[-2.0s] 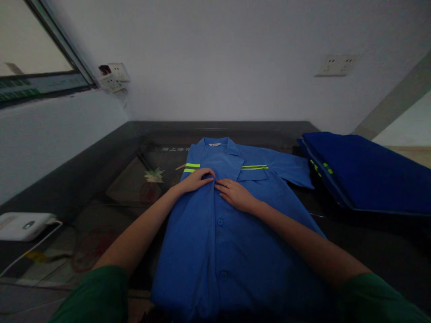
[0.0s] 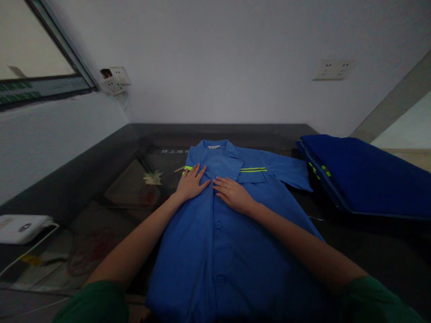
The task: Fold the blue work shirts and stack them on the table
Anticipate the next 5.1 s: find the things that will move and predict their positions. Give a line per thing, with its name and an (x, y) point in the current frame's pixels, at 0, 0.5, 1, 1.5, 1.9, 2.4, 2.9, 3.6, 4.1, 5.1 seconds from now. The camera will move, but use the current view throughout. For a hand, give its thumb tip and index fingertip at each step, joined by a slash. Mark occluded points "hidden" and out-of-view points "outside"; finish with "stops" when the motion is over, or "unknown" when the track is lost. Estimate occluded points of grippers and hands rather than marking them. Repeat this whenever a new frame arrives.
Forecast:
blue work shirt with yellow stripes: (221, 206) (221, 206) (221, 206) (221, 206) (221, 206) (219, 207) (220, 205) (217, 204) (216, 200) (217, 198)
right hand: (215, 195)/(210, 189) (216, 199)/(209, 191) (217, 199)/(210, 193) (221, 234)/(207, 233) (219, 275)/(206, 271) (208, 300)/(206, 293) outside outside outside outside

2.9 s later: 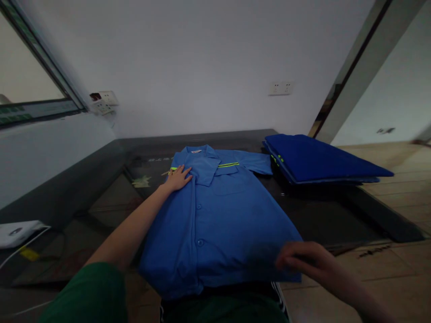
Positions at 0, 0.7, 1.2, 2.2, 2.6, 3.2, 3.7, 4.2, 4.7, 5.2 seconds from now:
blue work shirt with yellow stripes: (203, 197) (202, 198) (202, 197) (203, 195) (200, 196) (203, 200) (205, 204) stops
left hand: (192, 175)/(191, 167) (252, 170)/(253, 171) (261, 162)/(266, 161) (180, 166)/(182, 160) (176, 177)/(180, 168) (188, 177)/(190, 177) (186, 161)/(187, 161) (185, 165)/(184, 164) (184, 161)/(183, 158) (175, 161)/(179, 157)
right hand: (280, 257)/(277, 268) (307, 264)/(296, 270) (289, 277)/(281, 251) (229, 310)/(214, 307) outside/(192, 319) (199, 176)/(193, 181) (215, 151)/(211, 152) (208, 150)/(209, 150) stops

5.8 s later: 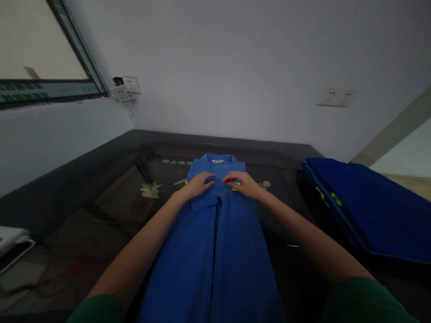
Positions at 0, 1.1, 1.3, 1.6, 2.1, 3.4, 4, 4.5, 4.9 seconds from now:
blue work shirt with yellow stripes: (215, 221) (215, 225) (215, 224) (214, 224) (214, 225) (214, 232) (214, 235) (215, 233) (215, 228)
left hand: (211, 184)/(216, 177) (213, 214)/(215, 209) (214, 214)/(218, 209) (210, 213)/(216, 210) (218, 218)/(219, 211) outside outside outside outside
right hand: (228, 182)/(221, 182) (217, 199)/(217, 200) (217, 199)/(219, 201) (218, 199)/(215, 199) (217, 199)/(220, 201) (215, 199)/(218, 198) (215, 197)/(218, 196) (216, 199)/(217, 200) (218, 203)/(217, 202)

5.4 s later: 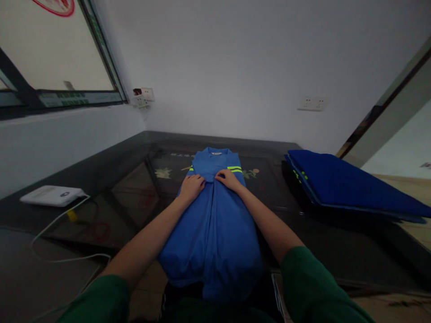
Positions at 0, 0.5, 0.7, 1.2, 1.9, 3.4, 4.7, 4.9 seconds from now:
left hand: (204, 184)/(205, 184) (206, 188)/(208, 187) (210, 191)/(212, 188) (213, 194)/(218, 188) (224, 185)/(222, 181) (219, 178)/(219, 180) (213, 189)/(215, 185) (213, 187)/(215, 186)
right hand: (216, 178)/(215, 179) (215, 178)/(215, 179) (216, 179)/(216, 178) (216, 177)/(217, 176) (227, 169)/(228, 165) (227, 178)/(224, 176) (215, 179)/(217, 178) (216, 180)/(217, 178)

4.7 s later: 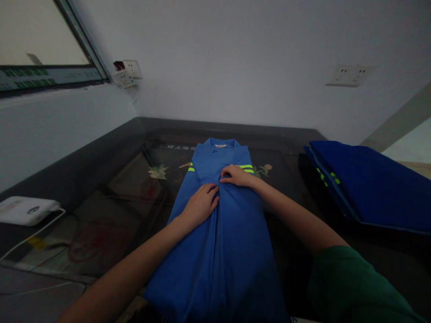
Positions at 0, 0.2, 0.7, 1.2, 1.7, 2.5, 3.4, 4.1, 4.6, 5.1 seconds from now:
blue work shirt with yellow stripes: (218, 202) (218, 201) (218, 202) (217, 208) (217, 209) (218, 214) (216, 213) (218, 204) (218, 204) (221, 210)
left hand: (218, 198)/(220, 190) (218, 196)/(220, 192) (220, 213)/(225, 198) outside outside outside outside outside/(170, 295) outside outside
right hand: (220, 182)/(222, 180) (221, 182)/(222, 179) (221, 179)/(222, 178) (216, 193)/(220, 181) (216, 194)/(219, 180) (216, 194)/(219, 180) (216, 195)/(220, 180) outside outside outside

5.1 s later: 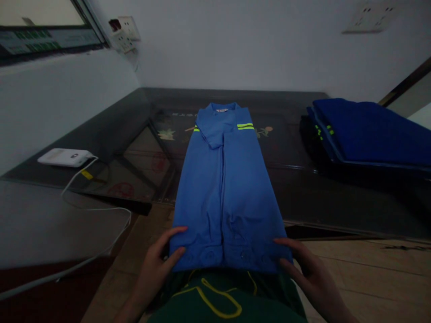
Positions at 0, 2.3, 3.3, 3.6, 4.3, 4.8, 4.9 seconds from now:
blue work shirt with yellow stripes: (222, 157) (233, 166) (238, 166) stops
right hand: (282, 259)/(275, 239) (261, 131)/(260, 132) (236, 140)/(236, 133) (243, 140)/(243, 131) (243, 161)/(242, 150) (250, 175)/(246, 161) (242, 189)/(236, 173)

